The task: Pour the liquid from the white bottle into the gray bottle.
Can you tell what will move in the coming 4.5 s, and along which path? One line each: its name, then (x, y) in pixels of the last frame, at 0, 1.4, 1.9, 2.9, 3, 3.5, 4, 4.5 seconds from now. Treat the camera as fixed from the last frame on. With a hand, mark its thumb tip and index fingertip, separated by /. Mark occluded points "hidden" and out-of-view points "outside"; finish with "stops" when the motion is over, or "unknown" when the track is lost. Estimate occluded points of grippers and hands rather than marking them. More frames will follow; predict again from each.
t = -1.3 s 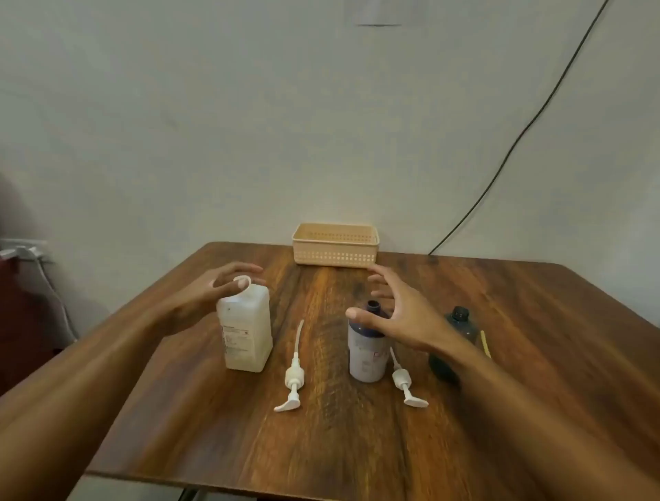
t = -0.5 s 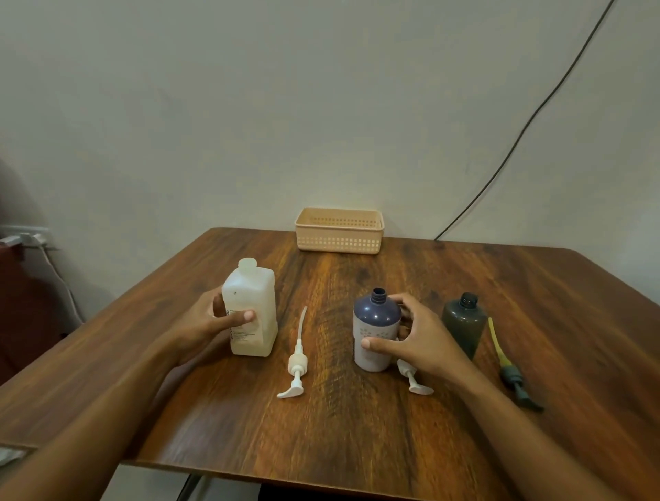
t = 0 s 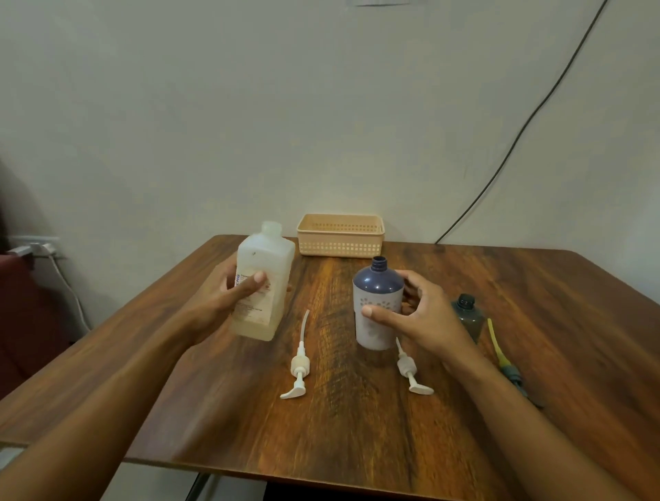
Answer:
white rectangular bottle: (262, 283) (314, 264) (311, 263) (312, 262) (310, 262) (310, 261) (315, 261) (317, 261)
gray bottle with flower pattern: (377, 306) (385, 302) (384, 308) (384, 314) stops
left hand: (264, 274)/(268, 260) (326, 267)/(334, 245) (324, 272)/(333, 245) (329, 271)/(338, 247) (329, 273)/(338, 247) (328, 273)/(339, 246) (333, 273)/(343, 246) (336, 275)/(345, 248)

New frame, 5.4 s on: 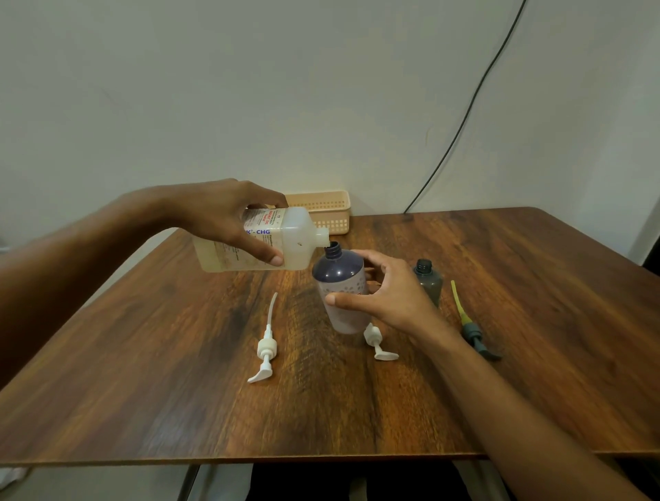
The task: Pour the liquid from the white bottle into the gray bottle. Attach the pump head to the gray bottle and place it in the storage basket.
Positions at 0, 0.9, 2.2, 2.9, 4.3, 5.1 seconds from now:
white rectangular bottle: (259, 241) (259, 241) (259, 258) (260, 251) (220, 291) (215, 292)
left hand: (278, 252)/(292, 224) (278, 252)/(293, 223) (278, 268)/(288, 237) (272, 246)/(274, 205) (227, 288)/(217, 259) (218, 260)/(186, 204)

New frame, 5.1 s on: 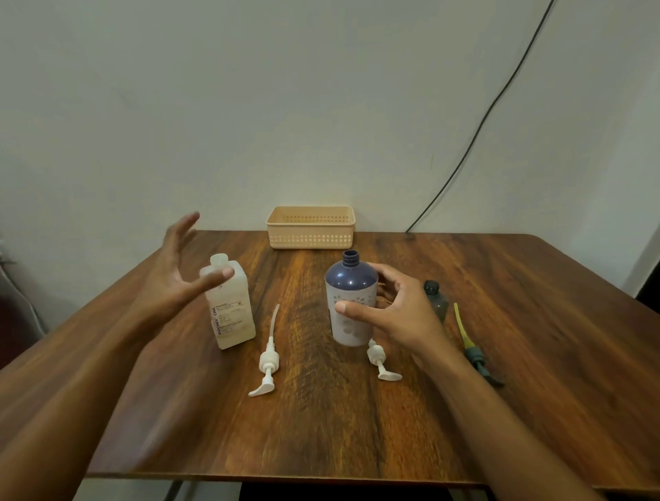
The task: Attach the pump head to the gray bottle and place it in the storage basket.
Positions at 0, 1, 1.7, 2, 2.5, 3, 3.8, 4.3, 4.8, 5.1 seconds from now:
gray bottle with flower pattern: (352, 301) (349, 288) (308, 298) (308, 294) (324, 299) (324, 299) (326, 296) stops
white pump head: (376, 354) (376, 354) (373, 357) (372, 312) (362, 155) (328, 217) (330, 240) stops
left hand: (232, 270)/(202, 212) (357, 301)/(338, 244) (317, 310)/(299, 258) (315, 307)/(297, 254) (333, 312)/(315, 255) (334, 312)/(315, 254) (336, 306)/(315, 244) (336, 303)/(316, 245) stops
right hand: (342, 306)/(357, 260) (351, 282)/(365, 246) (382, 365)/(350, 359) (376, 313)/(351, 300) (369, 153)/(362, 139) (332, 217)/(324, 201) (317, 246)/(334, 237) (323, 245)/(321, 235) (324, 241)/(320, 238) (322, 234)/(323, 228)

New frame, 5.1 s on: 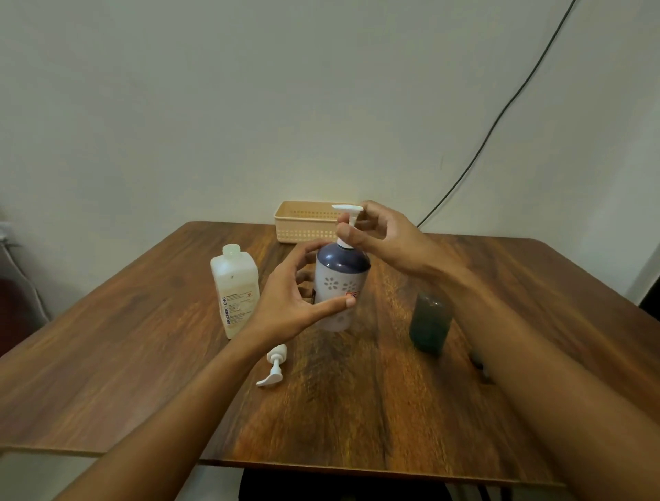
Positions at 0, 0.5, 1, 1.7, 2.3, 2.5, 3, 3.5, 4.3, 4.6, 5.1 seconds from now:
gray bottle with flower pattern: (339, 287) (342, 284) (342, 280) (340, 256) (309, 151) (298, 154) (296, 200) (294, 211) stops
white pump head: (348, 234) (351, 235) (353, 229) (345, 207) (309, 107) (295, 120) (297, 177) (292, 189) stops
left hand: (350, 294)/(328, 238) (353, 293)/(332, 238) (359, 292)/(330, 233) (357, 268)/(326, 215) (322, 153)/(303, 122) (306, 156)/(293, 134) (290, 199)/(291, 183) (283, 203)/(287, 194) (292, 179)/(287, 161) (296, 184)/(290, 166) (283, 215)/(277, 191)
right hand: (337, 228)/(337, 223) (350, 226)/(335, 222) (331, 227)/(351, 224) (335, 210)/(341, 205) (315, 125)/(325, 120) (298, 137)/(311, 130) (296, 190)/(303, 180) (292, 200)/(299, 190) (312, 166)/(322, 154) (350, 158)/(353, 145) (404, 192)/(394, 180)

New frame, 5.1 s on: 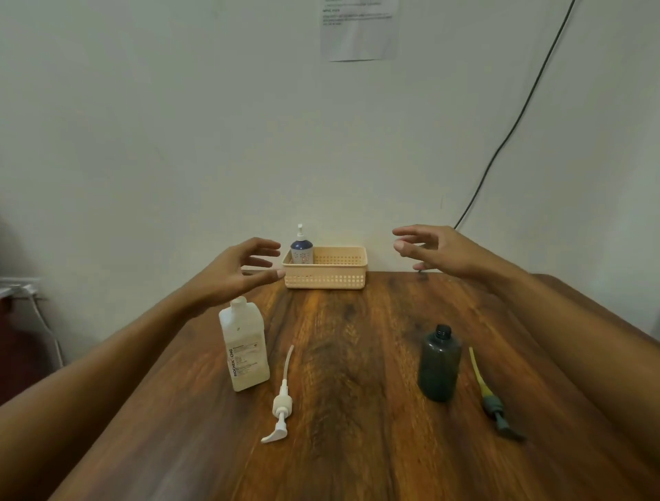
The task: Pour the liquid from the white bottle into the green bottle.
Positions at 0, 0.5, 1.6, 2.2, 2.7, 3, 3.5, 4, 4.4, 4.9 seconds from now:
white rectangular bottle: (244, 346) (245, 344) (315, 273) (306, 272) (305, 273) (303, 274) stops
dark green bottle: (439, 365) (439, 365) (400, 273) (385, 293) (385, 303) (383, 309) (384, 315) (383, 319) (381, 323) (379, 325)
left hand: (284, 269)/(281, 245) (255, 345)/(244, 304) (327, 267)/(319, 240) (336, 265)/(345, 227) (331, 274)/(353, 234) (331, 280)/(356, 234) (331, 280)/(358, 235) (334, 280)/(362, 235) (334, 284)/(359, 240) (334, 285)/(361, 241)
right hand: (397, 242)/(390, 229) (433, 337)/(428, 304) (395, 278)/(404, 242) (379, 298)/(389, 263) (382, 309)/(388, 271) (378, 313)/(386, 276) (379, 321)/(387, 282) (380, 325)/(385, 286) (377, 328)/(382, 290) (376, 329)/(382, 292)

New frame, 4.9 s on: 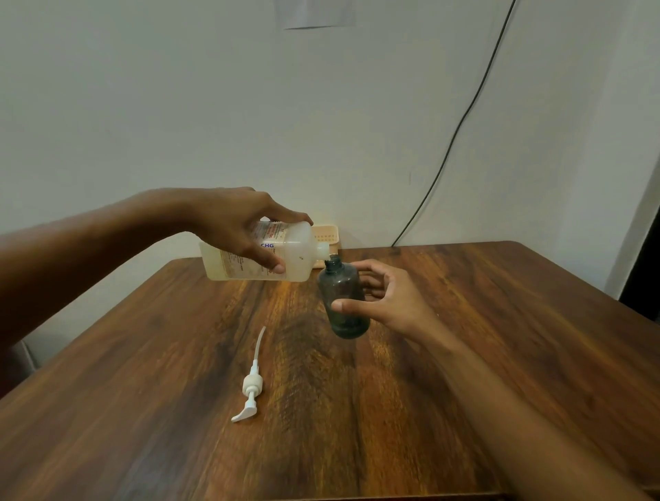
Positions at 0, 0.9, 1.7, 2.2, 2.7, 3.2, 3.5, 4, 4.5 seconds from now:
white rectangular bottle: (261, 252) (265, 254) (261, 257) (259, 257) (259, 258) (260, 259) (261, 260) (274, 265) (284, 270)
dark green bottle: (343, 299) (346, 302) (342, 305) (340, 305) (340, 306) (341, 308) (342, 309) (347, 296) (353, 287)
left hand: (288, 261)/(318, 216) (293, 263)/(321, 217) (292, 264)/(317, 217) (290, 265)/(317, 216) (288, 264)/(316, 219) (287, 266)/(315, 219) (287, 269)/(316, 222) (292, 272)/(309, 229) (295, 266)/(302, 228)
right hand: (338, 303)/(345, 266) (340, 307)/(347, 271) (337, 311)/(344, 273) (335, 312)/(341, 274) (335, 313)/(341, 275) (334, 313)/(341, 276) (336, 315)/(343, 277) (341, 299)/(352, 264) (344, 292)/(357, 255)

